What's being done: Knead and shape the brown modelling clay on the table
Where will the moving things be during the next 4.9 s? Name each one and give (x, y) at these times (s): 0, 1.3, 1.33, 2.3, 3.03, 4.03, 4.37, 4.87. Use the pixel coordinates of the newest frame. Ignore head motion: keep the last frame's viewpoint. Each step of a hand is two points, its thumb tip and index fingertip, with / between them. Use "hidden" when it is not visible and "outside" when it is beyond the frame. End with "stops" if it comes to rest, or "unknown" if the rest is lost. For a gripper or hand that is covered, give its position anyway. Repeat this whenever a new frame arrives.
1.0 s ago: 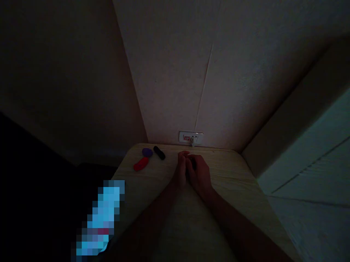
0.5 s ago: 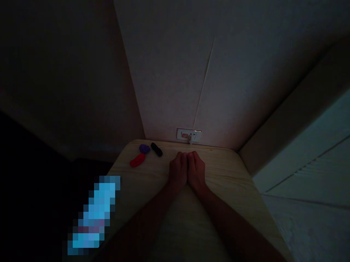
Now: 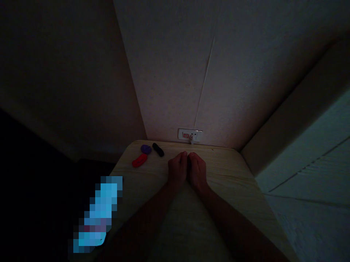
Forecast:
brown modelling clay: (189, 164) (185, 166) (185, 166) (186, 163) (187, 164) (186, 161) (187, 155) (184, 155)
left hand: (185, 152)/(188, 163) (182, 151)/(186, 158) (182, 151)/(186, 158) (181, 152)/(185, 159) (181, 150)/(184, 163) (179, 147)/(183, 161) (181, 151)/(181, 157) (187, 153)/(187, 150)
right hand: (190, 153)/(188, 163) (185, 153)/(184, 161) (185, 153)/(184, 161) (187, 153)/(184, 158) unknown

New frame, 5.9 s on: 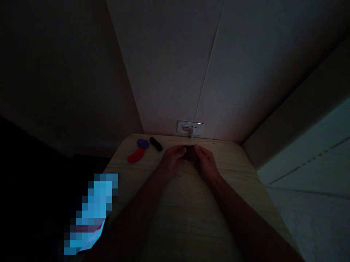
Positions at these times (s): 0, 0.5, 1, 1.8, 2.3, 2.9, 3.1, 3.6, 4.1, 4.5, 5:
brown modelling clay: (190, 153) (192, 148) (190, 148) (184, 155) (184, 153) (180, 156) (177, 156) (192, 151) (198, 152) (193, 153) (197, 153)
left hand: (188, 149)/(190, 147) (186, 148)/(184, 146) (187, 148)/(185, 146) (179, 143)/(181, 153) (177, 141)/(179, 151) (172, 141)/(173, 151) (172, 139)/(173, 151) (193, 153)/(191, 153) (194, 152)/(190, 145) (197, 158)/(198, 149) (195, 155)/(195, 154)
right hand: (195, 145)/(190, 151) (185, 152)/(190, 142) (186, 153)/(184, 147) (185, 154)/(184, 154) (180, 158)/(186, 141) (177, 159)/(173, 156) (181, 154)/(174, 152) (187, 151)/(189, 141) (189, 148)/(189, 152) (199, 144)/(196, 148) (190, 148)/(192, 156)

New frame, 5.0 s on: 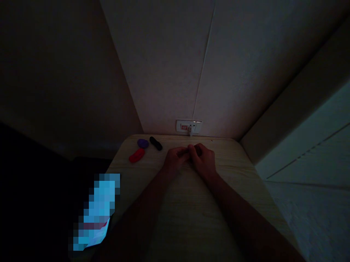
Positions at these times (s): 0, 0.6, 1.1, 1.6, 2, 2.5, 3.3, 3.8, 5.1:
brown modelling clay: (196, 151) (193, 151) (189, 150) (184, 151) (184, 155) (188, 154) (187, 155) (187, 156) (186, 153)
left hand: (194, 153)/(194, 151) (191, 148)/(187, 152) (187, 145)/(187, 143) (178, 141)/(180, 149) (179, 141)/(178, 154) (183, 145)/(185, 149) (183, 145)/(185, 157) (184, 145)/(186, 153) (179, 143)/(181, 152)
right hand: (189, 146)/(191, 153) (189, 148)/(191, 146) (184, 152)/(184, 142) (179, 157)/(182, 141) (176, 158)/(180, 151) (192, 143)/(190, 152) (182, 150)/(182, 159) (188, 144)/(184, 157) (180, 153)/(179, 145)

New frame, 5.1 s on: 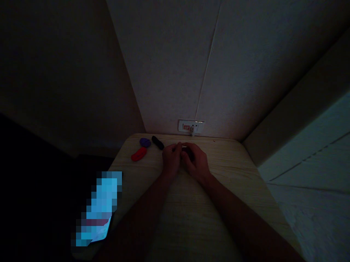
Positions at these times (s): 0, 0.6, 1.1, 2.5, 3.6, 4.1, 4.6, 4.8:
left hand: (181, 142)/(183, 152) (184, 144)/(185, 152) (192, 147)/(191, 153) (183, 142)/(186, 155) (190, 146)/(188, 159) (190, 148)/(188, 157) (188, 147)/(186, 156) (186, 144)/(185, 157)
right hand: (182, 152)/(181, 145) (187, 145)/(187, 153) (195, 141)/(191, 156) (185, 148)/(184, 157) (192, 143)/(190, 153) (191, 147)/(187, 145) (186, 147)/(185, 150) (186, 147)/(185, 151)

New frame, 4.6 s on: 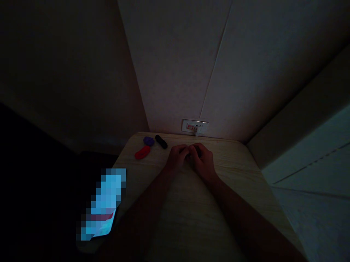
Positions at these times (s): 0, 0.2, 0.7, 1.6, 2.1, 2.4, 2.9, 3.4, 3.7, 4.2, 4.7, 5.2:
left hand: (192, 146)/(190, 156) (190, 144)/(188, 157) (181, 140)/(184, 154) (184, 141)/(184, 153) (182, 140)/(185, 154) (184, 144)/(186, 148) (190, 147)/(191, 145) (192, 149)/(196, 145) (191, 149)/(194, 147) (193, 147)/(192, 155) (189, 145)/(189, 154) (187, 143)/(187, 154)
right hand: (190, 147)/(188, 149) (190, 147)/(189, 151) (186, 152)/(183, 150) (188, 150)/(186, 152) (187, 150)/(186, 157) (190, 147)/(189, 155) (193, 145)/(191, 152) (195, 144)/(193, 148) (197, 145)/(195, 147) (195, 148)/(193, 150) (193, 148)/(189, 149) (191, 150)/(189, 151)

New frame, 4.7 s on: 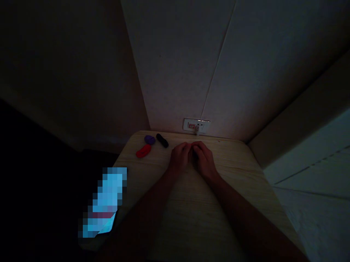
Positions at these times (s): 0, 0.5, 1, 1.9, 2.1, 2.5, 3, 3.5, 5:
brown modelling clay: (194, 154) (191, 153) (193, 155) (194, 154) (194, 154) (193, 154) (194, 150) (192, 147) (190, 147)
left hand: (190, 144)/(190, 153) (188, 142)/(189, 153) (189, 142)/(189, 155) (189, 142)/(190, 155) (189, 142)/(189, 155) (190, 140)/(188, 154) (191, 146)/(192, 151) (193, 145)/(192, 146) (197, 148)/(196, 142)
right hand: (195, 147)/(191, 148) (192, 149)/(190, 150) (193, 148)/(192, 152) (194, 146)/(192, 152) (195, 146)/(192, 153) (192, 146)/(193, 156) (198, 145)/(196, 149) (195, 144)/(194, 150) (197, 143)/(191, 140)

